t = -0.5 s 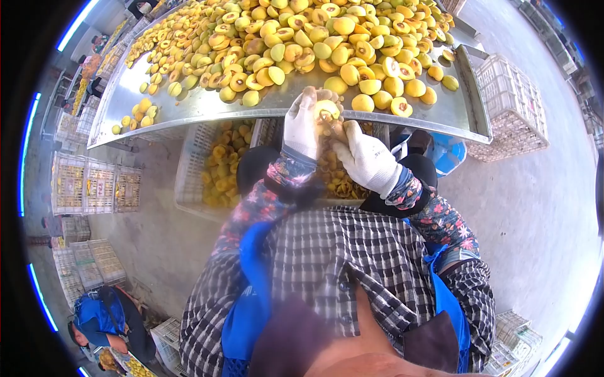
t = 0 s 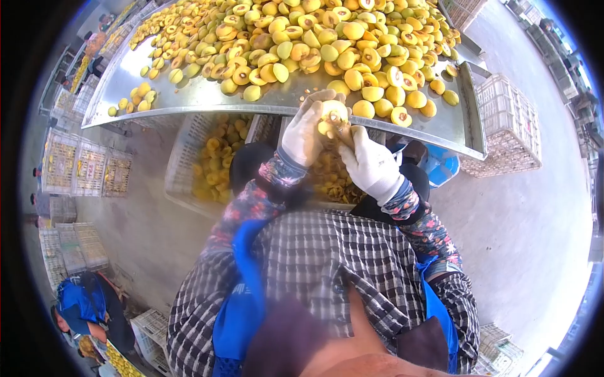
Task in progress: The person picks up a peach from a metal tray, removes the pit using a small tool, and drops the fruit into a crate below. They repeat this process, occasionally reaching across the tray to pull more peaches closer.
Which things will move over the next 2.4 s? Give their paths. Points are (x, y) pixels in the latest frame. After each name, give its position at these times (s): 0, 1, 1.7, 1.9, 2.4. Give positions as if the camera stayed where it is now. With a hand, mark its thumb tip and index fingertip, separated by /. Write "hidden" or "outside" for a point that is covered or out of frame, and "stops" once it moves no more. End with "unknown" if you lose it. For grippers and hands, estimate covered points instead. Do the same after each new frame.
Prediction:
yellow peach half: (331, 118) (342, 128) (326, 126) stops
small metal pitting tool: (343, 133) (355, 111) (363, 122) (343, 135) (338, 140)
left hand: (316, 101)/(332, 92) (342, 141)/(349, 112) (313, 114)/(332, 108) (314, 111)/(335, 106) (309, 114)/(330, 112)
right hand: (344, 147)/(352, 131) (342, 126)/(346, 109) (353, 141)/(357, 125) (343, 147)/(348, 133) (337, 154)/(343, 143)

